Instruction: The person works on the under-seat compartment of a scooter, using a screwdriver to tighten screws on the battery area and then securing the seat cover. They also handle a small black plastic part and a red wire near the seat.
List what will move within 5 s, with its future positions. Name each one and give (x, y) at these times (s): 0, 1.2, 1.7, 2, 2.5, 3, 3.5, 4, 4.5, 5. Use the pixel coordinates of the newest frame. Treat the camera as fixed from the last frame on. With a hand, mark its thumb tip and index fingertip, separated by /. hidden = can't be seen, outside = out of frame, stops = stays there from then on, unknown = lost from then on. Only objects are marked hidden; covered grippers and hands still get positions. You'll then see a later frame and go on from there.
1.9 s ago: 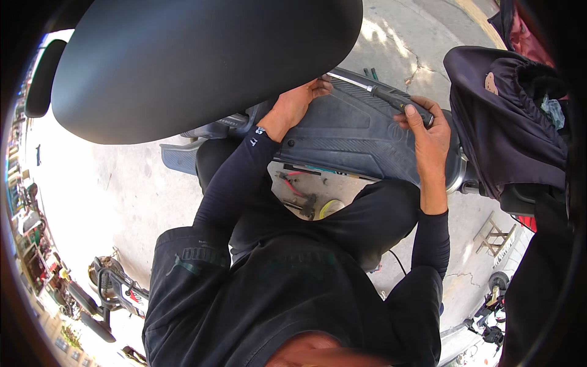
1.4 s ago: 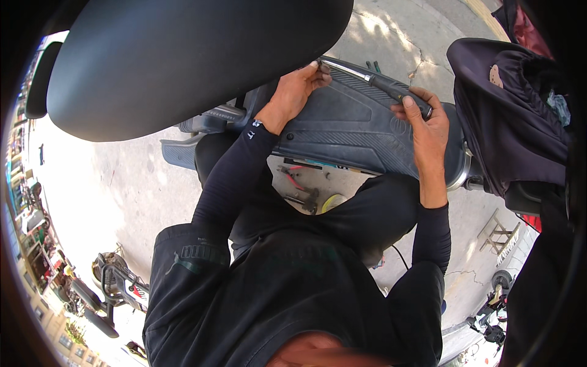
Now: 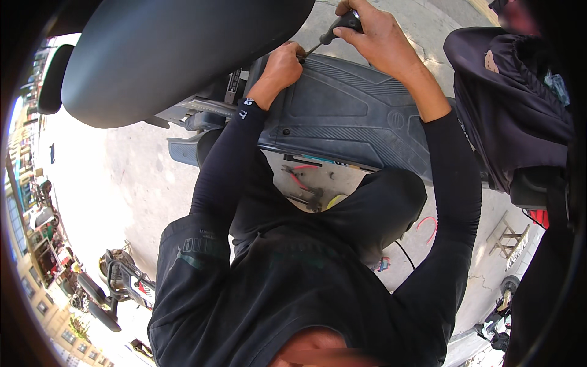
black-handled screwdriver: (334, 32) hidden (302, 39) (299, 41) (305, 39) (306, 40) (304, 39) (299, 42) (304, 44) (296, 43)
left hand: (297, 58)/(304, 54) (299, 50)/(298, 41) (309, 49)/(304, 46) (305, 51)/(301, 46) (312, 54)/(305, 51) (316, 53)/(307, 46) (315, 54)/(308, 48) (313, 54)/(299, 50) (314, 50)/(299, 51) (309, 55)/(295, 51)
right hand: (339, 29)/(347, 14) (257, 6)/(253, 16) (286, 4)/(283, 5) (296, 11)/(282, 12) (303, 4)/(299, 4) (291, 3)/(288, 3) (289, 5)/(287, 3) (283, 4)/(277, 6) outside (291, 7)/(290, 5)

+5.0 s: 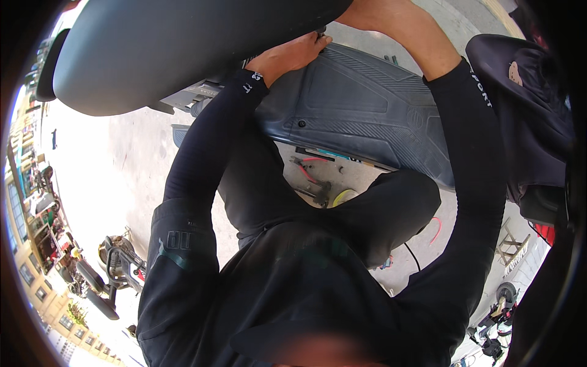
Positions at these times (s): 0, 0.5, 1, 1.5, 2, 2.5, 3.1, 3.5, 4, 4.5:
black-handled screwdriver: (322, 29) (329, 27) (335, 24) (329, 27) (329, 24) (322, 28) (326, 24) (324, 25) (346, 29) (374, 36)
left hand: (334, 43)/(318, 38) (337, 40)/(325, 41) (341, 36)/(325, 40) (335, 39)/(322, 39) (335, 38)/(321, 42) (332, 37)/(317, 41) (334, 39)/(320, 44) (332, 39)/(318, 39) (333, 35)/(316, 30) (335, 69)/(332, 59)
right hand: outside outside outside (338, 2)/outside outside (327, 6)/outside outside outside (314, 1)/outside (398, 9)/outside

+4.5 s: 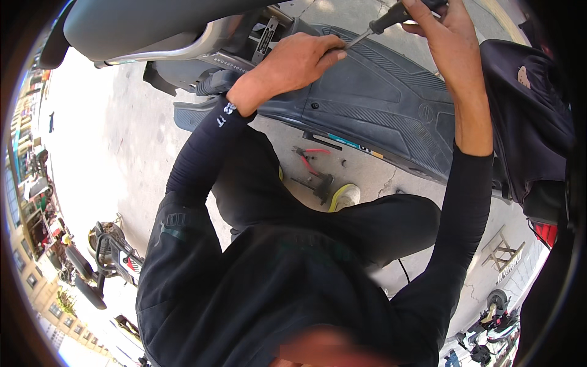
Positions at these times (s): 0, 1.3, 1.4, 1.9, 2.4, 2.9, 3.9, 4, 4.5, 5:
black-handled screwdriver: (383, 23) (336, 70) (329, 67) (313, 72) (312, 79) (327, 80) (336, 80) (335, 78) (334, 60) (327, 76)
left hand: (342, 55)/(338, 46) (303, 97)/(315, 91) (310, 93)/(320, 86) (310, 100)/(311, 95) (312, 100)/(313, 96) (314, 103)/(317, 96) (308, 114)/(318, 93) (309, 115)/(319, 92) (363, 84)/(345, 51) (346, 76)/(346, 57)
right hand: outside (350, 69)/(344, 42) (334, 63)/(323, 35) (302, 56)/(322, 31) (320, 55)/(328, 21) (322, 73)/(348, 47) (325, 86)/(348, 48) (323, 75)/(354, 42) (300, 64)/(323, 32) (279, 64)/(295, 27)

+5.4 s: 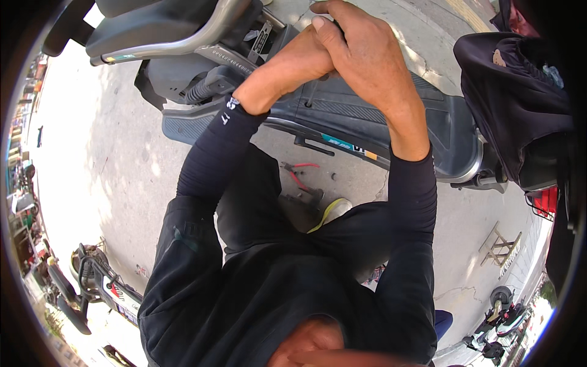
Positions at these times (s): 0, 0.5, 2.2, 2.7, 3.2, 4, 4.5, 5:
black-handled screwdriver: (321, 77) (311, 92) (307, 75) (325, 36) (330, 44) (326, 61) (309, 48) (319, 36)
left hand: (350, 56)/(340, 63) (347, 50)/(342, 49) (335, 40)/(342, 22) (350, 46)/(338, 45) (356, 51)/(346, 50) (347, 49)/(341, 35) (342, 49)/(336, 41) (356, 47)/(328, 29)
right hand: (317, 25)/(319, 17) (315, 24)/(318, 11) (300, 34)/(318, 25) (295, 30)/(312, 13) (306, 33)/(317, 15) (295, 49)/(304, 15) (290, 50)/(311, 18) (294, 44)/(311, 9)

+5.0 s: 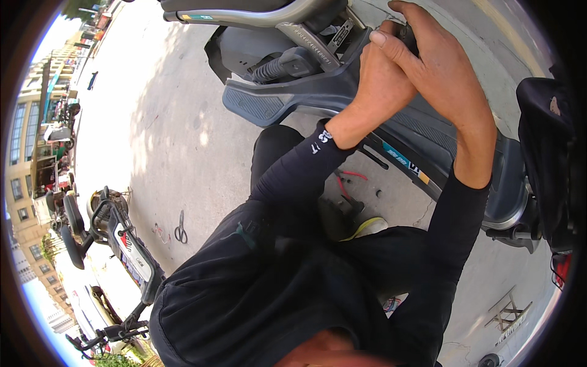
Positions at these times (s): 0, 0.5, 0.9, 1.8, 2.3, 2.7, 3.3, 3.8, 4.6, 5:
black-handled screwdriver: (405, 41) (408, 45) (405, 35) (398, 47) (405, 56) hidden hidden hidden hidden (405, 32)
left hand: (435, 62)/(412, 38) (435, 59)/(418, 53) (429, 48)/(425, 35) (415, 66)/(408, 37) (425, 69)/(421, 41) (423, 60)/(409, 37) (426, 58)/(418, 42) (410, 52)/(401, 42) (371, 57)/(365, 58) (440, 51)/(428, 54)
right hand: (383, 39)/(402, 13) (383, 43)/(398, 17) (388, 34)/(404, 22) (377, 36)/(394, 11) (372, 44)/(397, 22) (366, 49)/(393, 13) (368, 48)/(401, 20) (346, 65)/(373, 21) (344, 72)/(368, 27) (391, 65)/(426, 122)

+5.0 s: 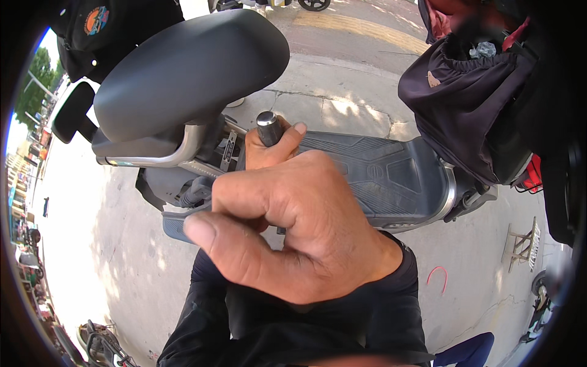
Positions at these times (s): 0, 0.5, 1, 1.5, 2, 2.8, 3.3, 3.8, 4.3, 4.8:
black-handled screwdriver: (270, 133) (409, 181) (391, 248) (380, 276) (356, 311) (337, 312) stops
black plastic folding footrest: (404, 264) (404, 264) (404, 264) (404, 264) (404, 264) (410, 267) (394, 266) (377, 284) (367, 308) (363, 312)
small dark bolt: hidden hidden hidden (371, 283) (371, 283) (371, 283) (371, 283) (369, 285) (377, 301) (373, 300)
left hand: (306, 128)/(299, 136) (430, 198)/(415, 199) (436, 287)/(439, 270) (371, 280)/(375, 273) (349, 318)/(360, 307) (397, 266)/(406, 254) (390, 266)/(388, 261) (376, 268)/(378, 278) (368, 296)/(370, 298) (366, 302)/(365, 304)
right hand: (206, 229)/(250, 235) (247, 351)/(282, 333) (274, 319)/(276, 319) (291, 309)/(296, 307) (360, 329)/(365, 329) (374, 314)/(379, 311) (363, 291)/(372, 288) (370, 285)/(372, 282) (375, 302)/(378, 300) (372, 301)/(375, 298)

